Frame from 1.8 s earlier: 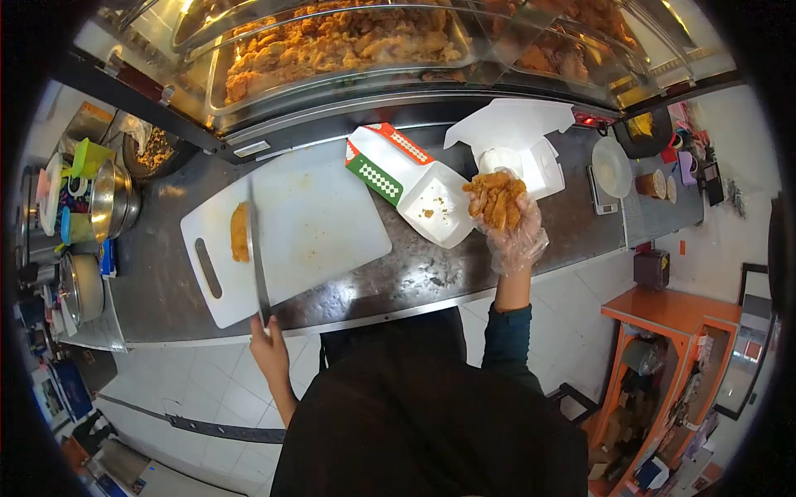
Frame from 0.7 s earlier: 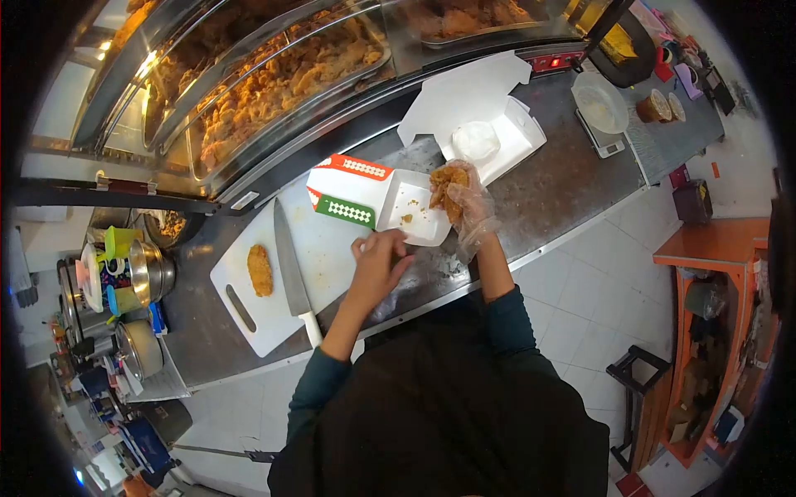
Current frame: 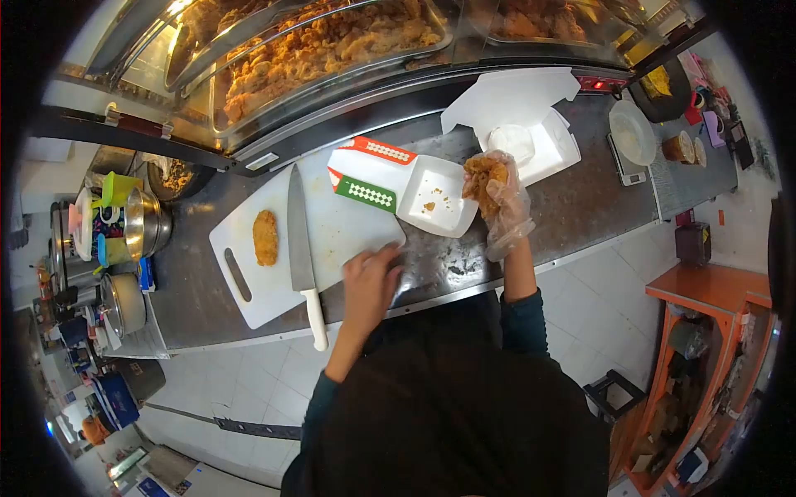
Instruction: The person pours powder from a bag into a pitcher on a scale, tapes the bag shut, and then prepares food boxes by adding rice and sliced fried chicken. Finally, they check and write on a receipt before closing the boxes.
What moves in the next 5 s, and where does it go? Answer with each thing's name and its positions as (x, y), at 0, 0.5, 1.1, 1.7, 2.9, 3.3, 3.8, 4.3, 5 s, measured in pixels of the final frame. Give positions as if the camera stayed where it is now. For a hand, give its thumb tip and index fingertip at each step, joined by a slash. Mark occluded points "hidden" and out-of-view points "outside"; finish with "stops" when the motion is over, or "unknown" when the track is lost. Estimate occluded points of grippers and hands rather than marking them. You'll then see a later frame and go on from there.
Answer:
white-handled kitchen knife: (303, 258) (303, 258) (303, 258) (303, 258) (303, 258) (303, 258) (303, 258) (303, 258) (262, 321)
small red, green and white food box: (402, 186) (397, 188) (396, 181) (396, 176) (377, 184) stops
sliced fried chicken pieces: (484, 180) (480, 194) (476, 198) (472, 195) (455, 173) (437, 182) (444, 183) (434, 168) (414, 198)
left hand: (397, 273)/(395, 251) (427, 241)/(424, 228) (420, 238)/(425, 224) (413, 233)/(423, 218) (236, 356)/(257, 292) (224, 401)/(216, 367) (277, 351)/(270, 350) (264, 348)/(253, 353) (271, 371)/(264, 364)
right hand: (490, 184)/(489, 154) (475, 203)/(480, 173) (471, 208)/(475, 178) (469, 209)/(470, 180) (453, 175)/(450, 147) (423, 186)/(420, 168) (447, 166)/(440, 154) (417, 177)/(424, 149) (263, 204)/(239, 204)

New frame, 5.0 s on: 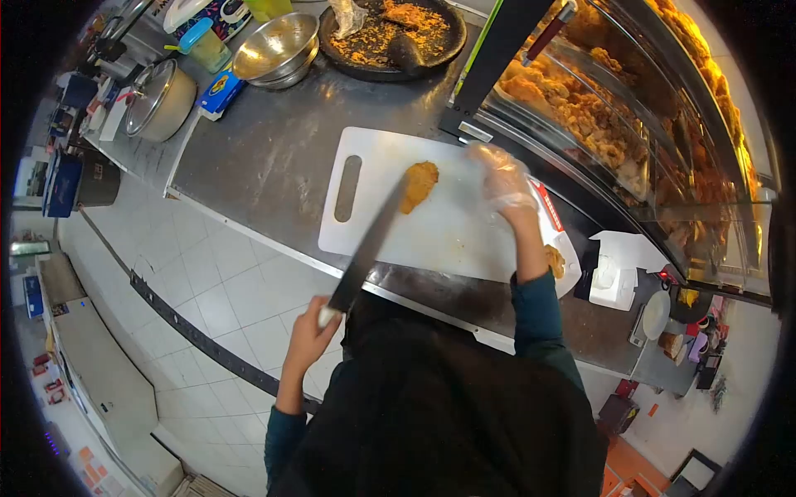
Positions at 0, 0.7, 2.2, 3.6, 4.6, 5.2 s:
white-handled kitchen knife: (362, 257) (349, 240) (384, 251) (552, 277) (348, 226) (464, 227)
large orange food box with white interior: (621, 267) (621, 267) (621, 267) (621, 267) (620, 291) (621, 289)
breaded chicken cutlet: (418, 185) (418, 185) (422, 230) (589, 277) (620, 286) (616, 295)
left hand: (341, 313)/(334, 300) (338, 248)/(333, 246) (372, 256)/(370, 252) (537, 299)/(530, 288) (358, 256)/(360, 267) (443, 272)/(441, 279)
right hand: (484, 178)/(465, 156) (429, 194)/(442, 169) (441, 212)/(453, 181) (599, 269)/(621, 272) (632, 281)/(643, 275) (437, 242)/(477, 210)

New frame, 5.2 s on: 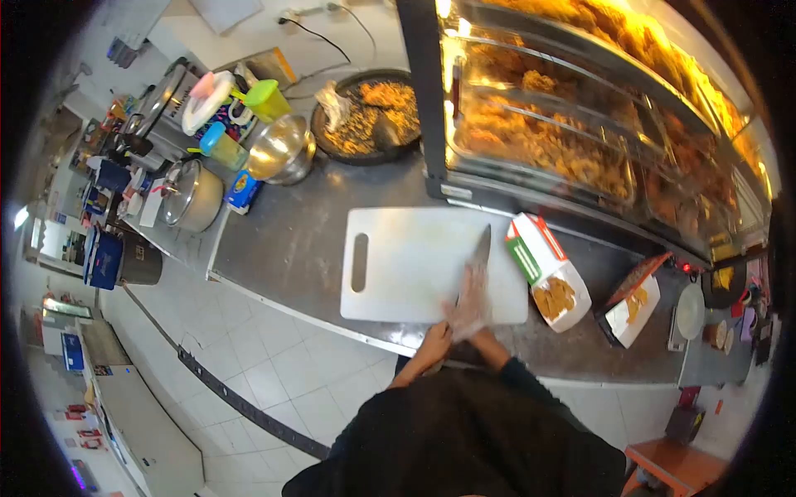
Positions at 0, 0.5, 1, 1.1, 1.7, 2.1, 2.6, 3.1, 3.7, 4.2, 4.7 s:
white-handled kitchen knife: (470, 280) (345, 176) (322, 132) (323, 140) (340, 147) (340, 147) (340, 147) (340, 147) (340, 147) hidden hidden
small red, green and white food box: (546, 271) (546, 271) (546, 271) (546, 271) (546, 271) (546, 271) (546, 271) (553, 273) (660, 337) (726, 369) (727, 346)
large orange food box with white interior: (632, 302) (632, 302) (632, 302) (632, 302) (632, 302) (632, 302) (632, 302) (627, 292) (696, 405) (727, 384) (741, 342)
sliced fried chicken pieces: (553, 297) (553, 297) (553, 297) (553, 297) (553, 297) (553, 297) (553, 297) (562, 301) (654, 363) (715, 388) (719, 361)
breaded chicken cutlet: (636, 303) (636, 303) (636, 303) (636, 303) (636, 303) (636, 303) (636, 303) (632, 318) (683, 421) (716, 397) (735, 354)
left hand: (451, 323)/(452, 331) (331, 195)/(331, 191) (350, 146)/(331, 124) (351, 141)/(334, 125) (333, 65)/(291, 57) unknown
right hand: (438, 297)/(469, 262) (341, 116)/(351, 92) (362, 109)/(399, 95) (358, 105)/(403, 92) (459, 328)/(464, 308) (639, 371)/(647, 367) (625, 335)/(635, 335) (648, 312)/(645, 313) (689, 428)/(682, 432) (718, 404)/(714, 406) (738, 354)/(734, 358)

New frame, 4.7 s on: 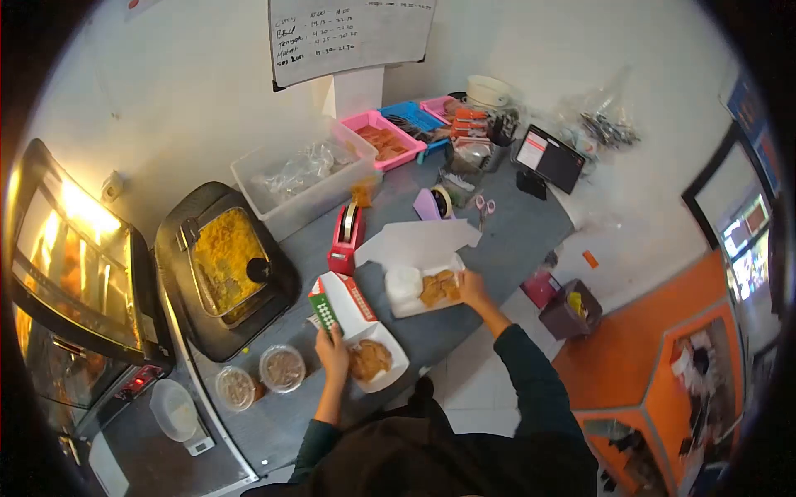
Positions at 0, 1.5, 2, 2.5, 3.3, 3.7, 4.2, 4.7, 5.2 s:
small red, green and white food box: (357, 332) (378, 286) (378, 286) (378, 286) (378, 286) (353, 315) (330, 319) stops
large orange food box with white interior: (420, 268) (448, 247) (448, 247) (448, 247) (448, 247) (448, 247) (432, 237) (412, 271) (407, 286)
sliced fried chicken pieces: (369, 360) (387, 306) (387, 306) (387, 306) (387, 306) (368, 342) (355, 331) stops
breaded chicken cutlet: (439, 287) (439, 265) (439, 265) (439, 265) (439, 265) (439, 265) (446, 252) (429, 278) (430, 288)
printed paper receipt: hidden (421, 233) (408, 244) (416, 242) (445, 212) (500, 244) (499, 268) (496, 263) (472, 270)
blue pen: (401, 243) (401, 243) (401, 243) (401, 243) (401, 243) (401, 243) (401, 243) (401, 243) (440, 254)
small clear sauce packet: hidden (427, 243) hidden hidden hidden (419, 268) (420, 262) (397, 286) (401, 288)
left hand: (334, 323)/(333, 324) (438, 249)/(408, 228) (413, 255)/(406, 232) (408, 246)/(407, 223) (377, 273)/(362, 254) (329, 301)/(301, 293) (457, 266)/(453, 246) (457, 266)/(435, 255) (441, 260)/(433, 246)
right hand: (456, 272)/(461, 279) (435, 217)/(417, 212) (446, 243)/(415, 208) (447, 257)/(413, 227) (468, 227)/(447, 176) (505, 248)/(501, 224) (492, 274)/(494, 253) (506, 281)/(497, 249) (502, 285)/(487, 249)

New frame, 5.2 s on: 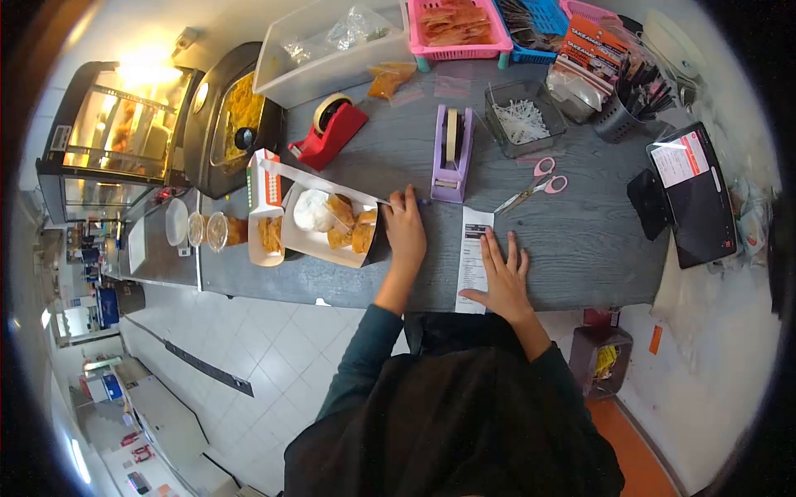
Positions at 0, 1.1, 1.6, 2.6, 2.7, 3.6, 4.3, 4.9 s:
blue pen: (418, 201) (414, 286) (426, 286) (415, 299) (417, 295) (392, 292) (387, 282) (397, 298)
left hand: (411, 210)/(410, 187) (431, 263)/(429, 265) (442, 266)/(436, 266) (432, 274)/(428, 275) (429, 273)/(426, 275) (405, 267)/(403, 268) (402, 262)/(395, 262) (408, 284)/(405, 282)
right hand: (464, 295)/(485, 239) (443, 286)/(457, 221) (445, 280)/(457, 221) (447, 299)/(456, 222) (447, 299)/(456, 222) (447, 300)/(456, 227) (422, 301)/(437, 230) (426, 297)/(438, 230)

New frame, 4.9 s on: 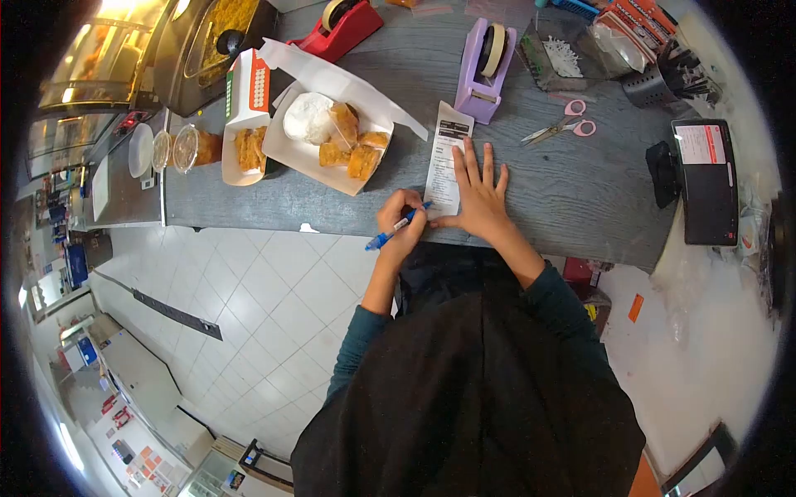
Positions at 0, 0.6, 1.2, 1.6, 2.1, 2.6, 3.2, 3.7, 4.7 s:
large orange food box with white interior: (332, 123) (332, 123) (332, 123) (332, 123) (332, 123) (344, 112) (355, 100) (346, 103) (359, 129)
blue pen: (398, 226) (429, 208) (442, 221) (456, 183) (462, 172) (462, 172) (462, 172) (462, 172) hidden
small clear sauce packet: hidden hidden hidden outside (188, 140) (229, 143) hidden hidden (234, 145)
left hand: (420, 209)/(417, 206) (427, 195)/(437, 172) (428, 197)/(432, 166) (426, 179)/(428, 148) (350, 229)/(362, 208) (245, 143)/(250, 123) (269, 69)/(265, 68) (285, 61)/(291, 50) (303, 146)/(294, 126)
right hand: (436, 226)/(460, 150) (531, 76)/(528, 60) outside outside (223, 87)/(213, 49) (414, 105)/(431, 97) (400, 78)/(412, 77) (382, 26)/(400, 15) (399, 127)/(392, 99)

